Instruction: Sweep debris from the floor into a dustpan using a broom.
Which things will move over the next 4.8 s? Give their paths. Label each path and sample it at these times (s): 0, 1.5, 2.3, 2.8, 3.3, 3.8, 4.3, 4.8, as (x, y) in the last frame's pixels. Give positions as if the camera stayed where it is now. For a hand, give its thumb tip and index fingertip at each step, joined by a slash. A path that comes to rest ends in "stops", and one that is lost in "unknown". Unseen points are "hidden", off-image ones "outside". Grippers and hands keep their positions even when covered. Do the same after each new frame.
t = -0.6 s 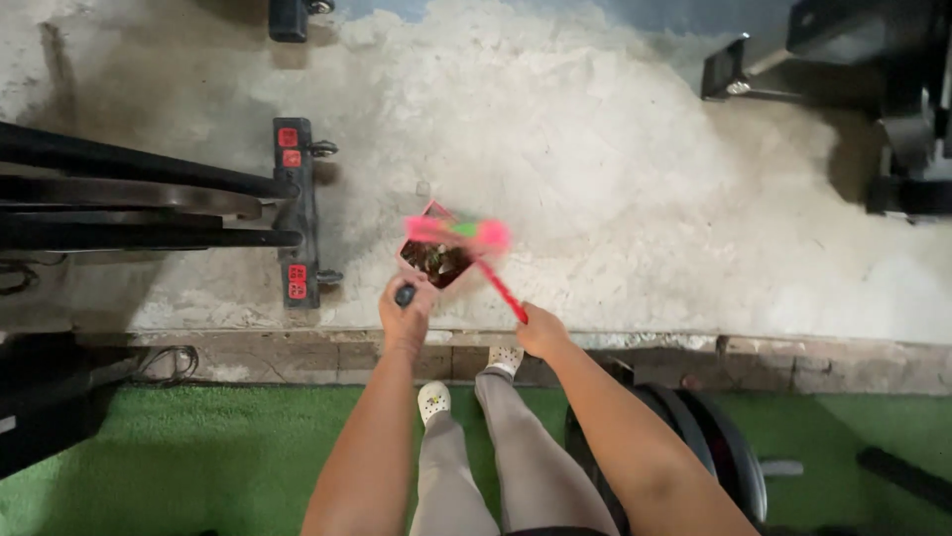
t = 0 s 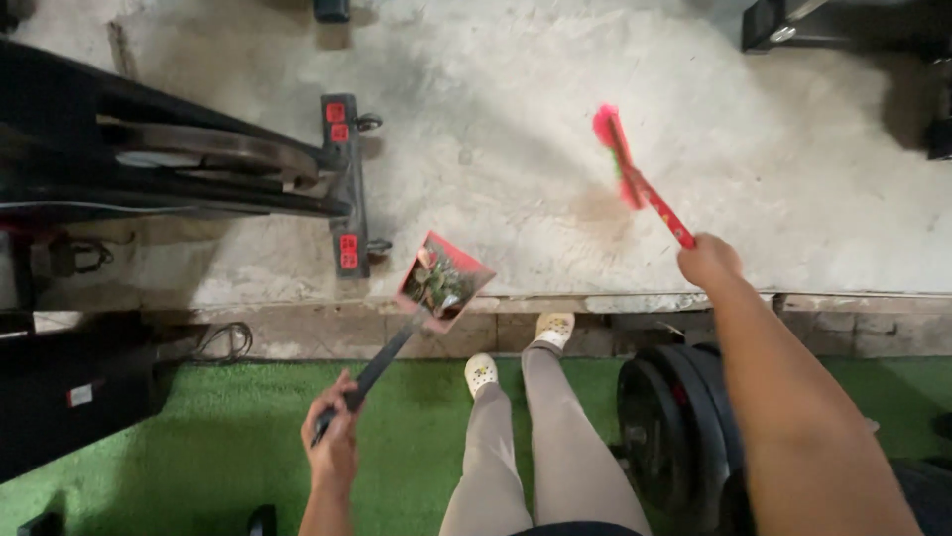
pink broom with red handle: (637, 179) (439, 332) (806, 216) (865, 243) (790, 121) outside outside outside
red dustpan with long black handle: (436, 292) (411, 358) (678, 210) (827, 134) outside outside outside outside
left hand: (344, 409)/(342, 404) (358, 441)/(349, 432) (456, 256)/(452, 252) (622, 127)/(624, 129) (604, 41)/(598, 18) outside outside outside
right hand: (684, 249)/(687, 245) (533, 398)/(531, 376) (817, 315)/(815, 321) (846, 331)/(841, 345) (811, 218)/(813, 223) (846, 28)/(854, 32) (727, 12)/(734, 1) outside

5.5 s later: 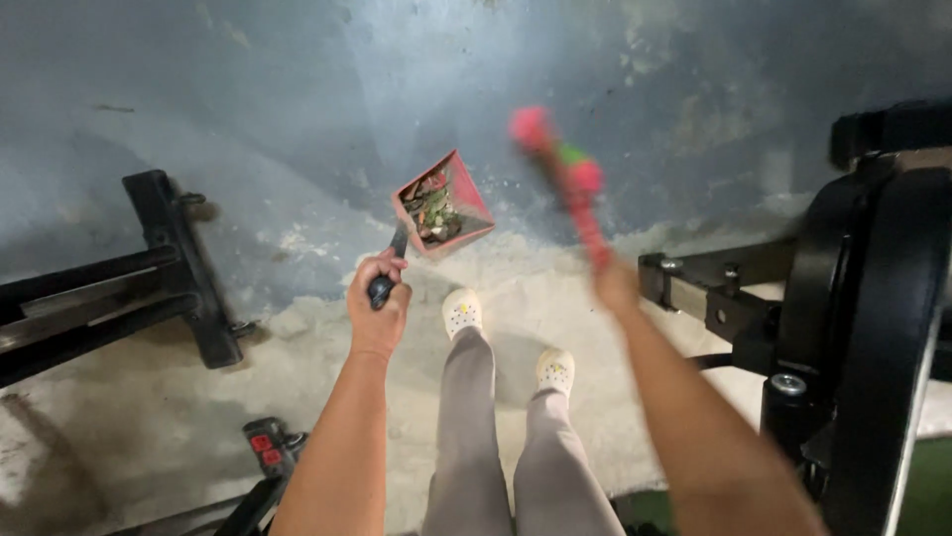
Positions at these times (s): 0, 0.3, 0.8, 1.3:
pink broom with red handle: (570, 186) (501, 191) (494, 187) (672, 153)
red dustpan with long black handle: (434, 214) (433, 196) (429, 192) (505, 136)
left hand: (400, 284)/(394, 279) (400, 270)/(394, 264) (391, 274)/(387, 254) (368, 240)/(354, 229)
right hand: (598, 265)/(605, 264) (575, 297)/(582, 279) (530, 288)/(534, 281) (648, 282)/(644, 293)

